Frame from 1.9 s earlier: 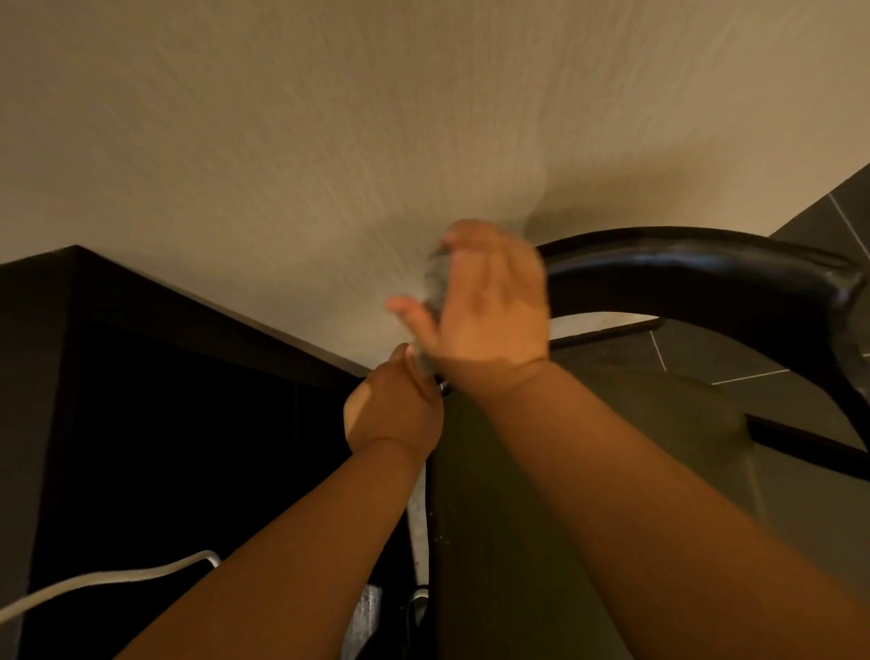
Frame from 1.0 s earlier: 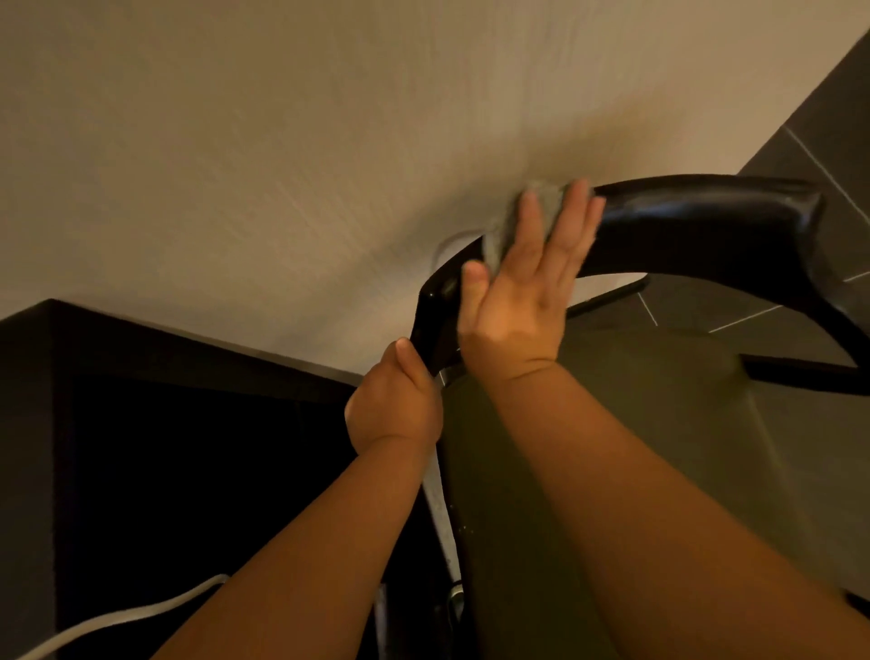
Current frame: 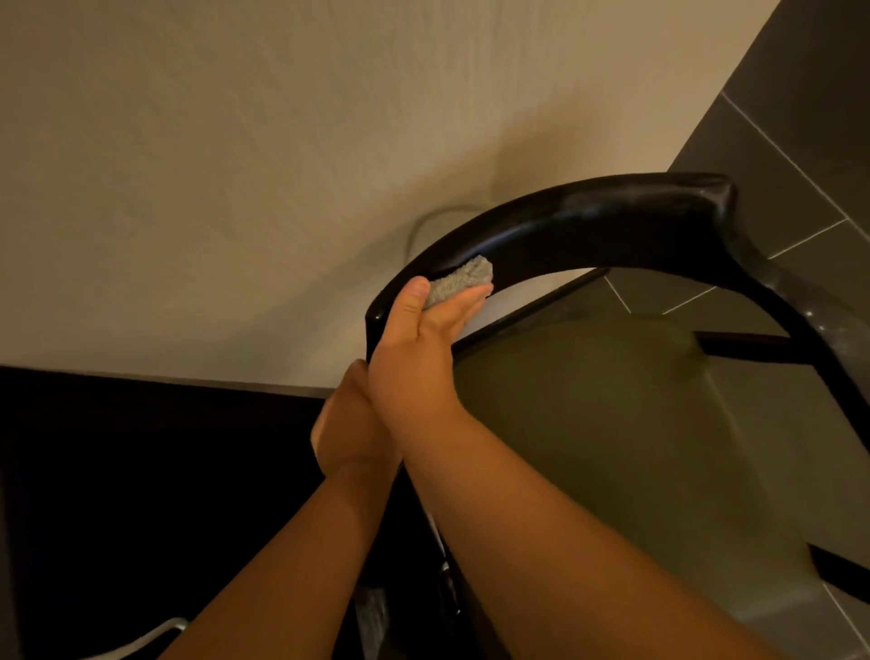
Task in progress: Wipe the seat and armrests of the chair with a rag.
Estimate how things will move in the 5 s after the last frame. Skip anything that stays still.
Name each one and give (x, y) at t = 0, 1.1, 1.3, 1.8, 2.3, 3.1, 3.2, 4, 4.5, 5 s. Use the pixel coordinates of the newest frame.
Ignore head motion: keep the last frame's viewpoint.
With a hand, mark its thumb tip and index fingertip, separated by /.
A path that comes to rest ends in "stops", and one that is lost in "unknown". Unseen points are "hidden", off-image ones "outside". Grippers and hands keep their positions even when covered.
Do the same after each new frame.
small gray rag: (459, 280) (510, 259) (479, 285) (524, 257) (562, 250) (558, 255) (565, 255) (566, 257) (539, 262) (529, 268)
left hand: (375, 378)/(373, 380) (361, 354)/(374, 352) (354, 269)/(394, 294) (437, 210)/(416, 234) (437, 214)/(422, 280) (463, 219)/(437, 268) (464, 221)/(437, 268) (456, 225)/(439, 255) (455, 233)/(437, 248) (457, 232)/(427, 243)
right hand: (414, 278)/(481, 285) (443, 234)/(541, 249) (429, 276)/(508, 274) (482, 235)/(546, 255) (510, 222)/(580, 246) (497, 250)/(578, 246) (502, 240)/(582, 245) (503, 234)/(587, 248) (475, 253)/(558, 254) (467, 272)/(549, 250)

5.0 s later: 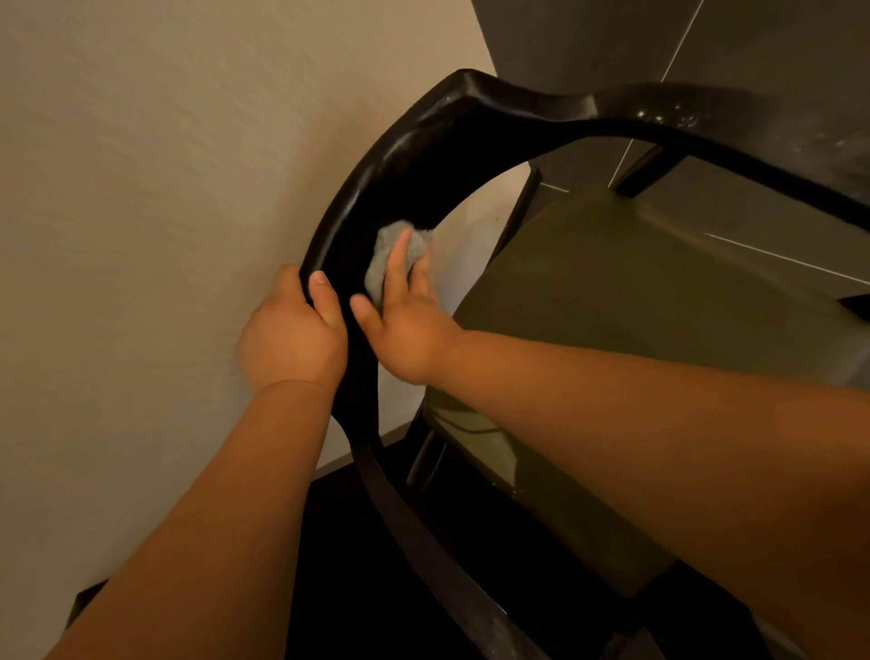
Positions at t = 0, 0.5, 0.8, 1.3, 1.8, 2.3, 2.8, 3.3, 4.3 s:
small gray rag: (394, 254) (392, 242) (385, 221) (392, 182) (447, 139) (509, 155) (472, 176) (400, 133) (479, 108)
left hand: (309, 274)/(302, 297) (307, 275)/(299, 298) (312, 277)/(308, 294) (340, 180)/(356, 229) (326, 182)/(347, 241) (329, 179)/(354, 234) (322, 191)/(347, 230) (326, 176)/(345, 231) (429, 59)/(418, 137)
right hand: (346, 295)/(402, 228) (339, 266)/(402, 215) (320, 257)/(395, 196) (323, 210)/(385, 157) (366, 205)/(442, 123) (346, 149)/(382, 140) (354, 178)/(358, 179) (414, 94)/(417, 106) (474, 123)/(500, 62)

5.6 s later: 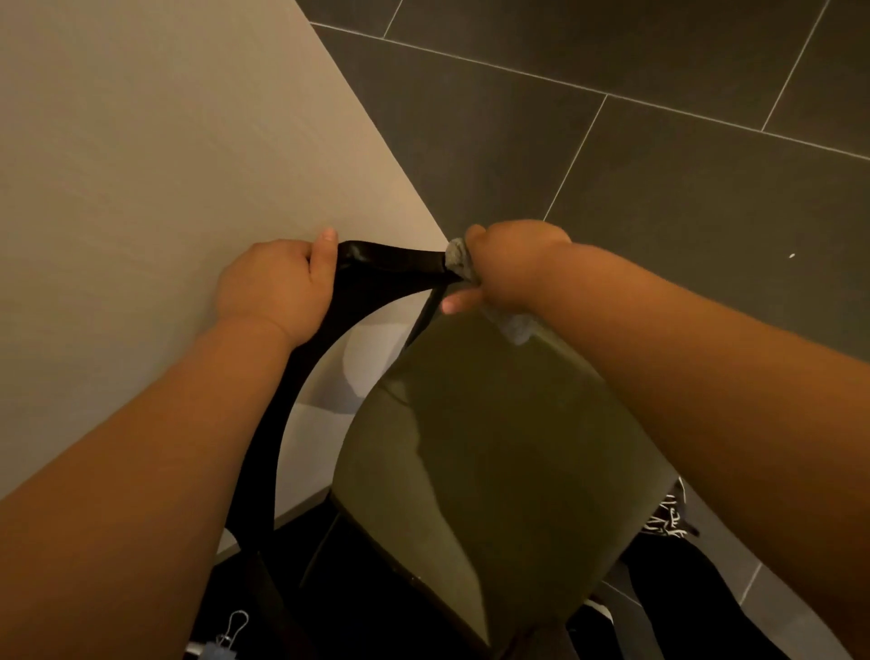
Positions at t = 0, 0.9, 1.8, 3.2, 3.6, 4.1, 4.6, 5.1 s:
small gray rag: (465, 264) (461, 245) (529, 323) (553, 312) (586, 329) (591, 332) (613, 345) (618, 345)
left hand: (327, 228)/(314, 284) (324, 228)/(311, 286) (321, 227)/(310, 285) (322, 226)/(311, 281) (320, 223)/(307, 273) (321, 224)/(307, 273) (319, 224)/(304, 271) (353, 227)/(339, 259)
right hand: (453, 309)/(485, 256) (441, 258)/(464, 224) (467, 254)/(513, 254) (539, 291)/(584, 312) (565, 311)/(616, 316) (570, 310)/(617, 332) (590, 327)/(635, 337) (597, 331)/(627, 342)

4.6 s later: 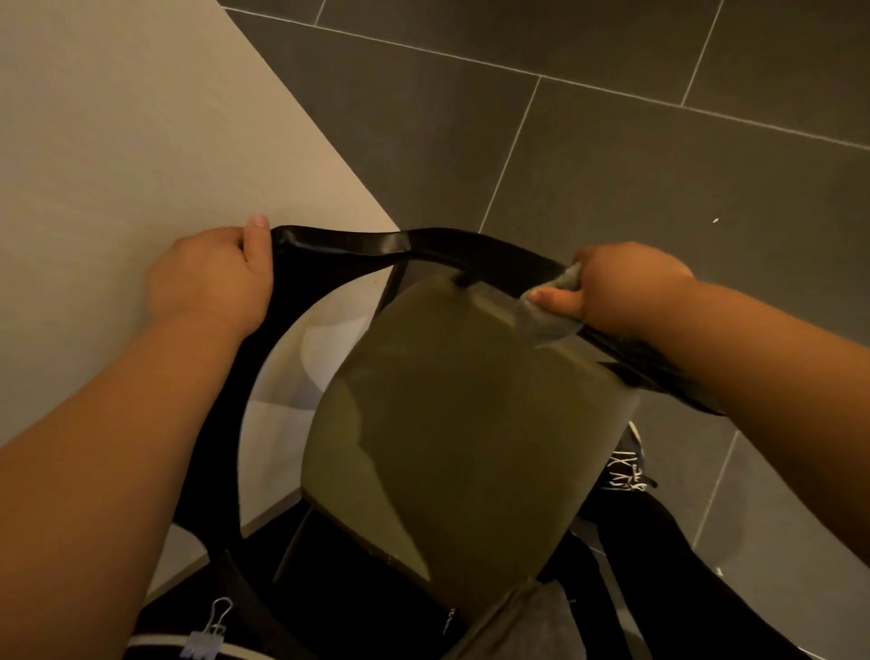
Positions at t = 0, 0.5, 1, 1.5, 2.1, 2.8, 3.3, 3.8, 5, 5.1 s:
small gray rag: (551, 309) (554, 308) (587, 327) (603, 337) (617, 345) (676, 389) (684, 399) (690, 406) (654, 379) (674, 391)
left hand: (252, 212)/(243, 264) (287, 213)/(278, 248) (527, 249)/(502, 251) (540, 243)/(505, 263) (541, 242)/(504, 262) (640, 292)/(595, 315) (638, 287)/(592, 318) (632, 286)/(590, 315) (632, 278)/(602, 301) (636, 275)/(606, 300)
right hand: (527, 293)/(571, 300) (533, 296)/(564, 306) (568, 315)/(618, 319) (576, 324)/(627, 325) (592, 339)/(633, 315) (665, 387)/(682, 345) (694, 390)/(699, 346) (720, 401)/(733, 364) (667, 354)/(679, 331) (688, 371)/(697, 346)

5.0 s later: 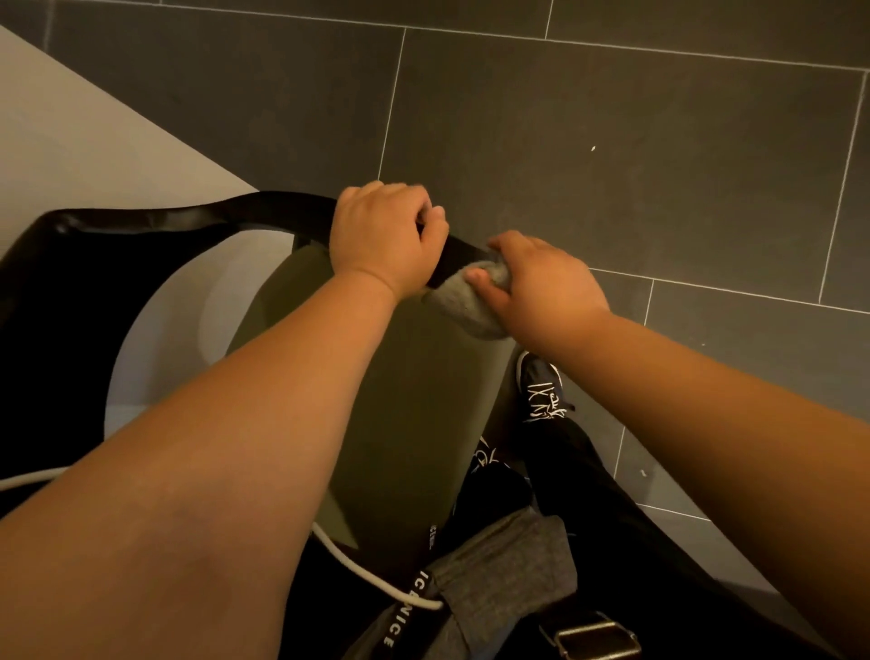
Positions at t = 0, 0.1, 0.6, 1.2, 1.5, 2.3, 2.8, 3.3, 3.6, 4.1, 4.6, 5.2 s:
small gray rag: (472, 298) (491, 306) (406, 266) (438, 281) (377, 251) (359, 237) (99, 89) (229, 498) hidden hidden hidden hidden
left hand: (433, 205)/(419, 233) (433, 200)/(419, 231) (314, 170)/(310, 208) (307, 167)/(309, 205) (310, 170)/(311, 207) (229, 323)/(230, 313) outside outside outside unknown
right hand: (470, 270)/(491, 249) (492, 283)/(510, 260) (387, 250)/(423, 229) (415, 257)/(442, 235) (355, 240)/(399, 214) (334, 219)/(353, 197) outside unknown

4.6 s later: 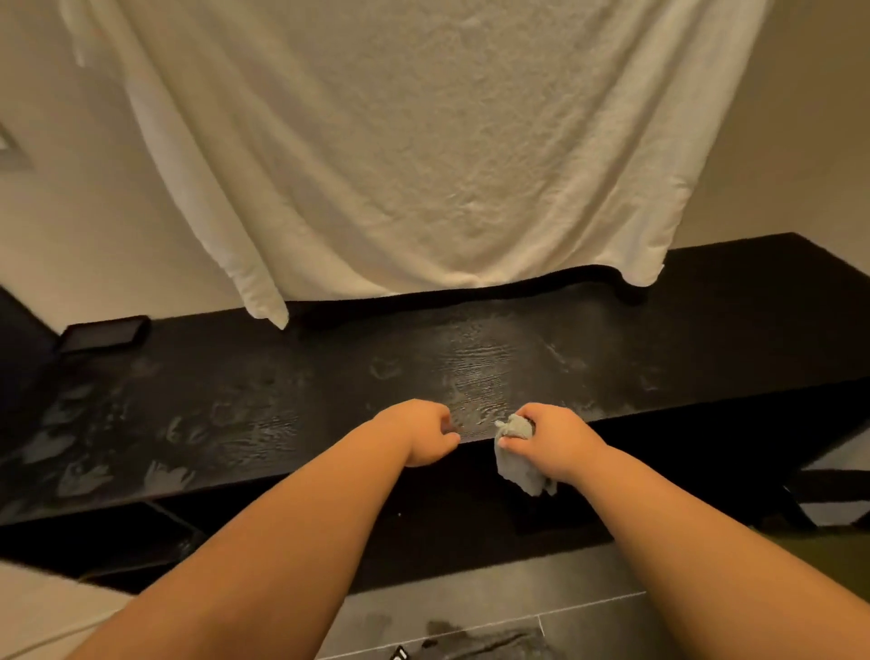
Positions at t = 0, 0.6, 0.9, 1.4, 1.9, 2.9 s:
small gray rag: (522, 457) (410, 505) (303, 536) (57, 554) outside (48, 350)
left hand: (459, 436)/(446, 429) (323, 541)/(310, 535) (213, 590)/(204, 592) outside outside outside
right hand: (497, 439)/(510, 427) (379, 499)/(389, 485) (266, 540)/(278, 516) (6, 567)/(34, 537) outside (24, 343)/(55, 333)

